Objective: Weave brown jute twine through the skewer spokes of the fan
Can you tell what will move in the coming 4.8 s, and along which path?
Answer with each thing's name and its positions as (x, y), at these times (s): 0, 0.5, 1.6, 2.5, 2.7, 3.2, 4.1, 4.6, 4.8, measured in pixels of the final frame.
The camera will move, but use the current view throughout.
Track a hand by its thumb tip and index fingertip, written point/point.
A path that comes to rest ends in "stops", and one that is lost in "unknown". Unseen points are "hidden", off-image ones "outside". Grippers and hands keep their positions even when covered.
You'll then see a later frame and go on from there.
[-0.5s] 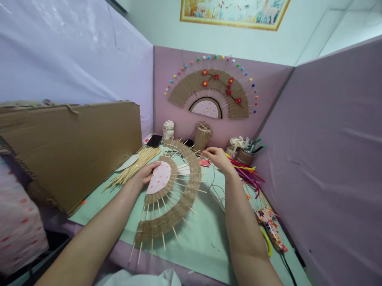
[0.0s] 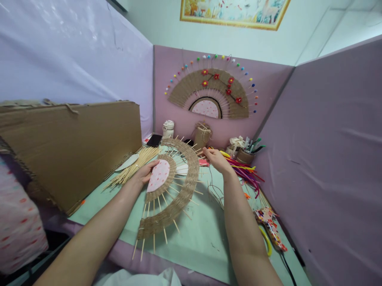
unfinished jute and skewer fan: (171, 183) (171, 182) (172, 179) (171, 178) (171, 178) (172, 177) (172, 172) (180, 174) (182, 172)
left hand: (161, 163)/(163, 162) (161, 163)/(161, 160) (159, 161)/(159, 158) (157, 160)/(158, 158) (158, 160)/(158, 159) (157, 159)/(156, 158) (155, 159)/(157, 156) (164, 164)/(169, 163) (166, 169)/(170, 163)
right hand: (202, 148)/(198, 156) (203, 148)/(199, 155) (202, 151)/(200, 153) (201, 157)/(196, 157) (203, 158)/(198, 158) (204, 158)/(199, 157) (200, 157)/(197, 158) (202, 157)/(201, 158) (205, 155)/(202, 156)

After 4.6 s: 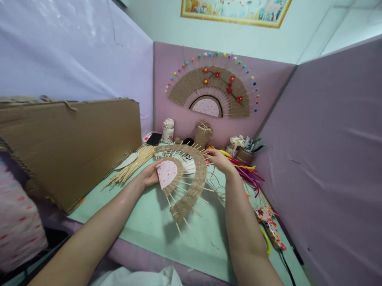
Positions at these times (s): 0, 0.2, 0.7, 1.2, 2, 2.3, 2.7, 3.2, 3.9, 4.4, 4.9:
unfinished jute and skewer fan: (180, 172) (182, 171) (181, 169) (178, 163) (176, 159) (174, 158) (173, 156) (172, 154) (185, 138) (190, 136) (187, 141)
brown jute twine strand: (215, 180) (216, 179) (218, 179) (220, 181) (215, 177) (213, 178) (214, 178) (214, 178) (225, 174) (237, 174) (230, 179)
left hand: (164, 163)/(169, 162) (166, 167)/(170, 161) (167, 168)/(171, 163) (165, 165)/(167, 159) (163, 162)/(165, 156) (162, 161)/(164, 155) (162, 160)/(162, 155) (161, 160)/(162, 154) (174, 143)/(175, 137) (184, 145)/(182, 138) (182, 151)/(181, 145)
right hand: (202, 156)/(201, 157) (205, 154)/(203, 155) (205, 151)/(202, 151) (208, 153)/(204, 151) (210, 152)/(207, 152) (207, 157)/(203, 156) (209, 156)/(204, 155) (208, 158)/(206, 160) (227, 151)/(222, 151) (236, 148)/(232, 146) (226, 155)/(220, 155)

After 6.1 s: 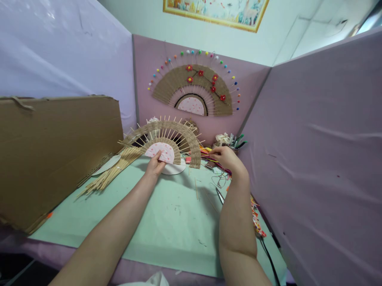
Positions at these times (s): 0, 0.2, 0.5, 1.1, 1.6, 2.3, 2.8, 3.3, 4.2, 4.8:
brown jute twine strand: (219, 176) (217, 176) (219, 177) (217, 176) (218, 176) (217, 180) (208, 190) stops
right hand: (210, 156)/(208, 157) (209, 158)/(206, 160) (209, 160)/(206, 161) (204, 162)/(200, 161) (209, 160)/(206, 160) (210, 157)/(210, 161) (201, 168)/(199, 171) (203, 168)/(202, 170) (201, 169)/(201, 173) (202, 171)/(204, 174)

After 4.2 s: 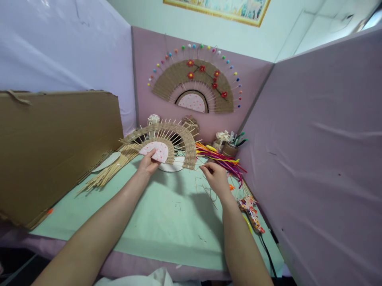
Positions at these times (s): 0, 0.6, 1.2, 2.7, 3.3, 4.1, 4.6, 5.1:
unfinished jute and skewer fan: (162, 141) (167, 143) (171, 146) (175, 156) (174, 157) (176, 158) stops
brown jute twine strand: (209, 190) (208, 189) (205, 186) (203, 191) (205, 186) (212, 179) (213, 181) (208, 187)
left hand: (156, 149)/(156, 144) (158, 150)/(158, 144) (163, 152)/(163, 147) (185, 167)/(194, 166) (187, 174)/(194, 168) (188, 179)/(194, 169) stops
right hand: (202, 166)/(202, 170) (202, 168)/(204, 171) (202, 165)/(201, 167) (198, 170)/(198, 173) (204, 168)/(205, 171) (213, 164)/(212, 164) (214, 161)/(215, 161) (205, 163)/(208, 164)

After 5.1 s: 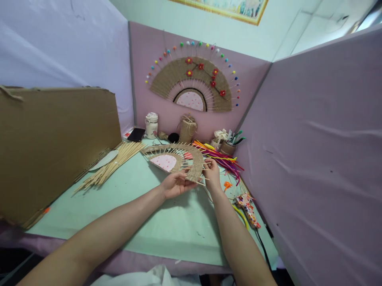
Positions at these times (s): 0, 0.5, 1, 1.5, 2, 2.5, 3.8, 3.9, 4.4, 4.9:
brown jute twine strand: (206, 184) (203, 187) (201, 190) (197, 189) (201, 190) (202, 190) (197, 192) (197, 192) (200, 191) (203, 190)
left hand: (187, 177)/(194, 167) (185, 177)/(194, 168) (183, 176)/(191, 167) (183, 175)/(191, 166) (184, 176)/(191, 167) (184, 176)/(191, 167) (184, 177)/(191, 168) (184, 177)/(190, 167) (186, 176)/(193, 169) (165, 165)/(168, 161)
right hand: (204, 161)/(206, 162) (195, 167)/(197, 166) (190, 174)/(189, 166) (188, 176)/(185, 168) (204, 167)/(201, 168) (200, 169)/(199, 171) (195, 175)/(191, 169) (194, 177)/(190, 168) (192, 172)/(188, 171) (192, 173)/(188, 172)

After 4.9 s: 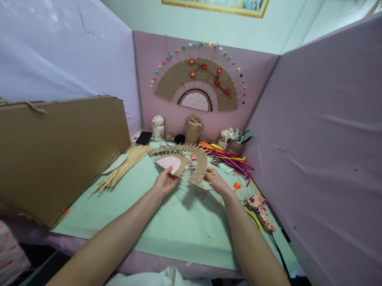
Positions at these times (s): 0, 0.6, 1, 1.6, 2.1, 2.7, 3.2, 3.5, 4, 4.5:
unfinished jute and skewer fan: (182, 161) (181, 154) (175, 154) (175, 154) (177, 154) (180, 159) (182, 160) (181, 160) (182, 166) (183, 168)
brown jute twine strand: (211, 191) (212, 186) (207, 184) (209, 180) (208, 180) (213, 184) (214, 183) (215, 184) (215, 183) (218, 182)
left hand: (173, 166)/(175, 163) (167, 160)/(171, 155) (163, 161)/(163, 154) (161, 159)/(164, 153) (162, 160)/(165, 154) (164, 163)/(167, 155) (165, 163)/(168, 156) (165, 163)/(167, 156) (164, 167)/(169, 158) (164, 167)/(170, 158)
right hand: (199, 174)/(195, 174) (208, 173)/(208, 174) (202, 168)/(204, 171) (208, 163)/(208, 167) (208, 164)/(206, 165) (216, 160)/(215, 162) (211, 162)/(210, 164) (214, 161)/(214, 162) stops

